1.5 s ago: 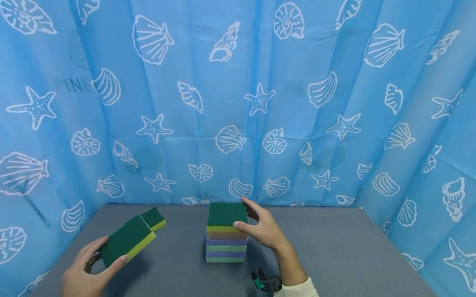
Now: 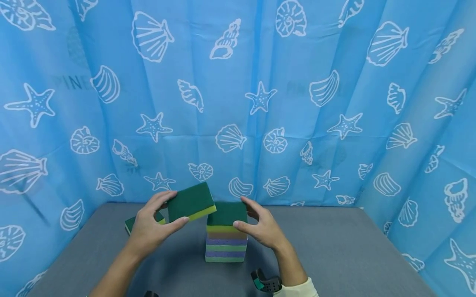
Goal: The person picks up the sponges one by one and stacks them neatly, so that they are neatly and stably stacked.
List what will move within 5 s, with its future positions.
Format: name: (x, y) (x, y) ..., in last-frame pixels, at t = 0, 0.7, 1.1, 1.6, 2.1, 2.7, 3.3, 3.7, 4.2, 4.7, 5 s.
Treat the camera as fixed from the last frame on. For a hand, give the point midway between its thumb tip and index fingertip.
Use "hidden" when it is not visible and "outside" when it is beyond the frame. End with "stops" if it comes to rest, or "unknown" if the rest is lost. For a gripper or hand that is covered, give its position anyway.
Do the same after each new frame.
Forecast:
green and yellow sponge: (192, 203) (211, 200) (220, 201) (226, 204) (227, 208) stops
left hand: (187, 204) (207, 200) (217, 201) (223, 202) (225, 203) (226, 201) (221, 204) stops
right hand: (243, 209) (243, 209) (243, 209) (242, 210) (242, 210) (243, 210) (243, 209) (250, 201) (248, 196) (245, 199) (245, 200)

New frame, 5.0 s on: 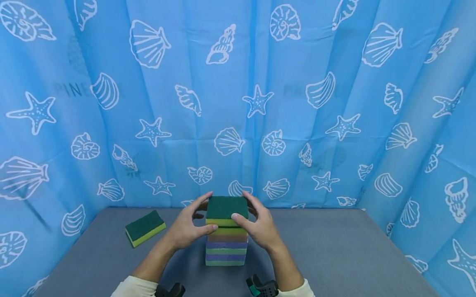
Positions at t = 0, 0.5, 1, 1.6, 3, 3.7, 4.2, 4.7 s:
green and yellow sponge: (145, 229) (145, 229) (145, 229) (145, 229) (145, 227) (148, 228) (147, 228) (149, 220)
left hand: (220, 208) (214, 208) (188, 200) (147, 199) (137, 229) (140, 229) (138, 228) (140, 220)

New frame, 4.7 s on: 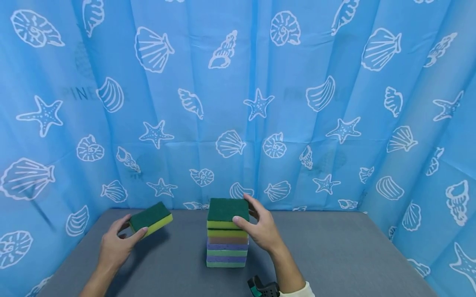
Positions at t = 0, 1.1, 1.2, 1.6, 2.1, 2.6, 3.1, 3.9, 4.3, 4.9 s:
green and yellow sponge: (152, 219) (167, 206) (169, 205) (175, 203) (190, 198) (199, 198) (215, 200) (228, 202) stops
left hand: (142, 221) (157, 206) (159, 205) (165, 201) (177, 197) (188, 197) (202, 197) (216, 198) stops

